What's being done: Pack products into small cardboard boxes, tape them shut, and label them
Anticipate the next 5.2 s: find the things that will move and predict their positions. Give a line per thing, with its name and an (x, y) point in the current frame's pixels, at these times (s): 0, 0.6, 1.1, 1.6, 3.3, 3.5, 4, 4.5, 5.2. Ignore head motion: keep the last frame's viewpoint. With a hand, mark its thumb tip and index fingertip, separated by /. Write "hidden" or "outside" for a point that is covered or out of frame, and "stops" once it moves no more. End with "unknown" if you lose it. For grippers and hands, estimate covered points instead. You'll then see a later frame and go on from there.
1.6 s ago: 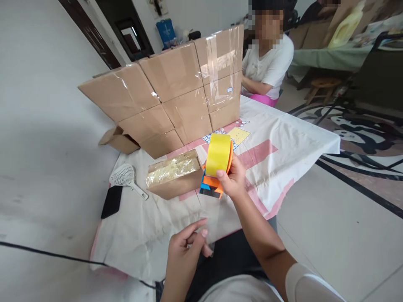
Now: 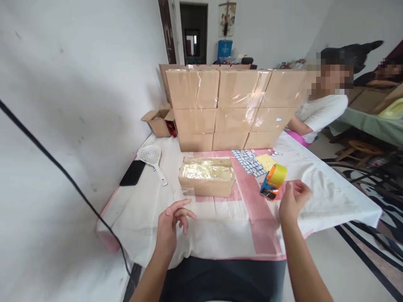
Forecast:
small cardboard box: (207, 177) (207, 177) (207, 177) (204, 168) (199, 168) (199, 168) (196, 168) (192, 169) (188, 171)
small blue-edged white label: hidden hidden hidden hidden (234, 178) (233, 179) (224, 190) (232, 182) (227, 180)
strip of clear tape: (188, 211) (214, 222) (214, 177) hidden hidden hidden hidden hidden hidden
left hand: (171, 206)/(190, 203) (197, 217)/(202, 221) (198, 198)/(198, 188) (226, 186)/(225, 177) (220, 196)/(219, 191) (223, 198)/(223, 194) (221, 196)/(219, 193) unknown
right hand: (282, 182)/(286, 181) (233, 213)/(231, 219) (225, 159)/(226, 163) (238, 148)/(244, 142) (237, 178)/(235, 179) (237, 179)/(235, 180) (234, 186)/(234, 188) (236, 182)/(234, 185) (231, 182)/(227, 182)

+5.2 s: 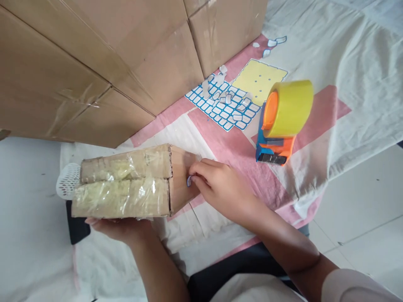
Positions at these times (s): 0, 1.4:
left hand: (93, 213)/(106, 183) (96, 215)/(98, 179)
right hand: (198, 177)/(192, 183) (197, 170)/(196, 170)

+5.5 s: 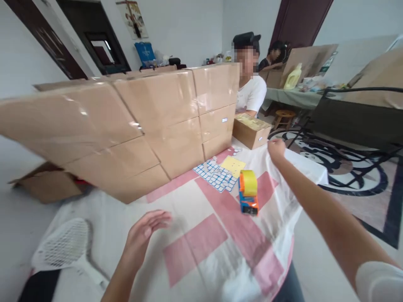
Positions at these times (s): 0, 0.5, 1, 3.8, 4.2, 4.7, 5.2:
small cardboard box: hidden (7, 191) (38, 174) outside outside outside outside
red snack packet: hidden (53, 189) hidden outside outside hidden hidden
left hand: (149, 221)/(161, 209) (50, 215)/(42, 213) (51, 180)/(45, 173) unknown
right hand: (267, 139)/(267, 141) (104, 206)/(104, 206) unknown

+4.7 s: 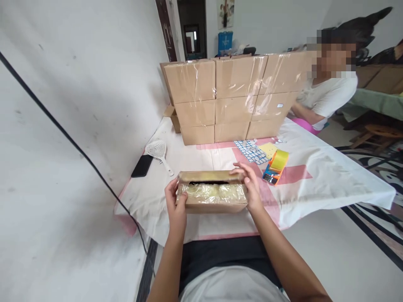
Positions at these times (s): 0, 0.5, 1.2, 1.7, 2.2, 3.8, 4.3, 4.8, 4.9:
tape dispenser with yellow roll: (276, 166) (276, 166) (274, 167) (270, 169) (257, 180) (296, 221) (248, 225) (284, 177) (282, 172)
small cardboard box: (212, 191) (215, 190) (207, 178) (202, 172) stops
left hand: (183, 191)/(176, 179) (191, 193)/(197, 187) (210, 190)/(210, 174) (206, 181)/(206, 167) (213, 186)/(217, 179) (253, 218)/(237, 194) (236, 183)/(242, 187) (248, 197)/(248, 198) (247, 198)/(248, 198)
right hand: (244, 177)/(236, 166) (243, 193)/(236, 179) (273, 164)/(272, 164) (270, 167)/(268, 165) (260, 177)/(254, 169) (305, 205)/(283, 216) (263, 220)/(244, 210) (283, 172)/(288, 167) (282, 164)/(284, 160)

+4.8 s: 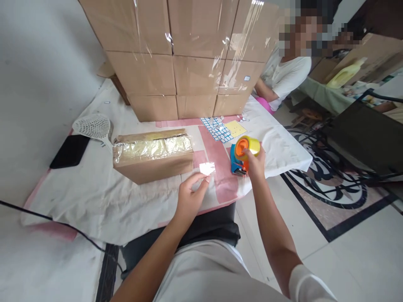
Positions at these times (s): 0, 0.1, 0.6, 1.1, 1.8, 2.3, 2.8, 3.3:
tape dispenser with yellow roll: (244, 154) (244, 149) (240, 146) stops
strip of clear tape: (207, 169) (205, 170) (192, 169) (187, 161) (174, 139) (177, 139) hidden hidden
left hand: (209, 178)/(210, 179) (208, 179)/(209, 179) (195, 184)/(198, 179) (196, 201)/(183, 165) (173, 161)/(175, 150) (177, 165)/(178, 154) (177, 166)/(179, 154) (129, 161)/(121, 158)
right hand: (244, 150)/(249, 145) (244, 141)/(246, 138) (201, 169)/(201, 167) (187, 163)/(187, 168) (175, 131)/(179, 135) (180, 129)/(186, 123) (171, 129)/(181, 135) (183, 188)/(187, 153)

